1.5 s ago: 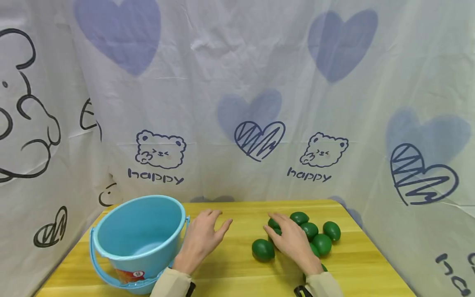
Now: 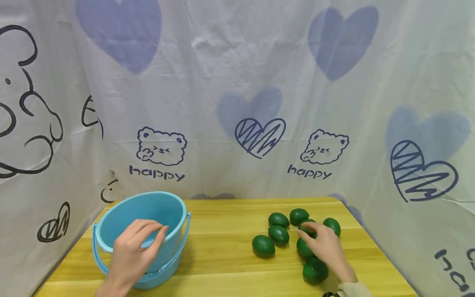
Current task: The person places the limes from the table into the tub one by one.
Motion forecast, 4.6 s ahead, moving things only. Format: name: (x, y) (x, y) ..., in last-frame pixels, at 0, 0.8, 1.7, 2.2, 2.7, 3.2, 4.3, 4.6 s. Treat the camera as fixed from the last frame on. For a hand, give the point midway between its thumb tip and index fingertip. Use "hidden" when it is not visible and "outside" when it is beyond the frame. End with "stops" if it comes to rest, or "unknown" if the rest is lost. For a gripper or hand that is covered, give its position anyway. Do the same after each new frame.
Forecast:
green lime: (315, 271) (315, 271) (315, 270) (315, 271) (320, 271) (323, 261) (261, 242) (245, 239)
left hand: (170, 225) (139, 241) (128, 248) stops
right hand: (294, 223) (308, 233) (311, 255) (310, 258) (312, 258) (310, 250) (248, 234) (234, 231)

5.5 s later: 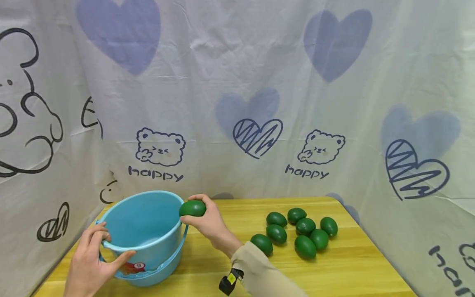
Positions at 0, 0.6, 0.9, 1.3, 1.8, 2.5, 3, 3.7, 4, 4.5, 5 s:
green lime: (192, 210) (180, 206) (177, 208) (177, 207) (152, 242) stops
right hand: (186, 206) (174, 202) (171, 204) (171, 203) (172, 205) (179, 204) (190, 205) (212, 209) (221, 213) (241, 216) (257, 220)

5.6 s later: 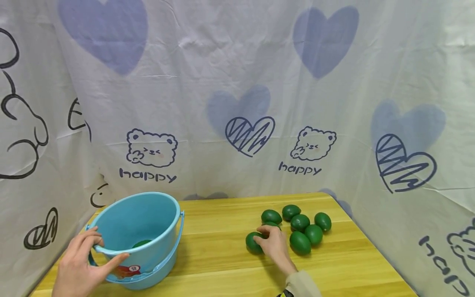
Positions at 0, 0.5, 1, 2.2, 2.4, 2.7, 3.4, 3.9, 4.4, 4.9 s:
green lime: (256, 243) (253, 244) (248, 243) (243, 229) (237, 227) (232, 225) (213, 213) (197, 204) (181, 200) (172, 204)
right hand: (253, 228) (247, 231) (239, 235) (232, 223) (228, 222) (223, 220) (204, 209) (189, 200) (177, 198) (167, 202)

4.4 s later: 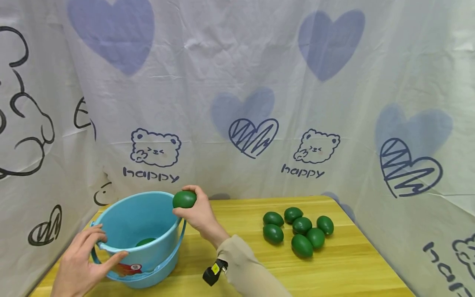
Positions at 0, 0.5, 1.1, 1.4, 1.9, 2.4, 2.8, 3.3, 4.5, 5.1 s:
green lime: (184, 200) (175, 204) (170, 205) (170, 205) (169, 208) (152, 237) stops
right hand: (179, 198) (170, 201) (166, 202) (166, 202) (165, 203) (167, 201) (174, 198) (191, 200) (241, 212) (267, 215)

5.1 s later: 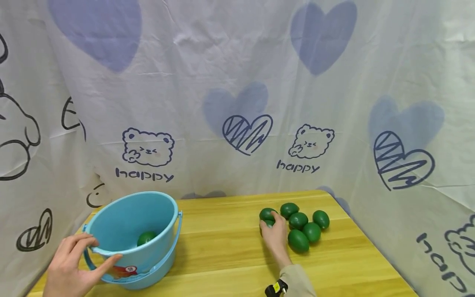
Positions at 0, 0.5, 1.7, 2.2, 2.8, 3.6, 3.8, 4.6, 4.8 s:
green lime: (269, 228) (268, 228) (245, 226) (228, 217) (196, 203) (166, 200) (165, 200) (139, 245) (139, 245)
right hand: (263, 212) (264, 215) (240, 214) (220, 207) (188, 198) (167, 197) stops

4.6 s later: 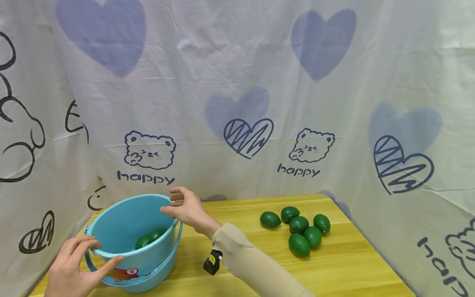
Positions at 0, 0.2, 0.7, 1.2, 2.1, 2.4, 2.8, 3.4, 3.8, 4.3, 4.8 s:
green lime: (299, 245) (299, 245) (299, 245) (299, 245) (299, 245) (299, 245) (299, 245) (299, 245) (299, 244) (292, 246) (288, 247)
right hand: (167, 197) (170, 199) (177, 205) (193, 209) (240, 214) (260, 216) (279, 218) (295, 222) (296, 230) (285, 234) (281, 236)

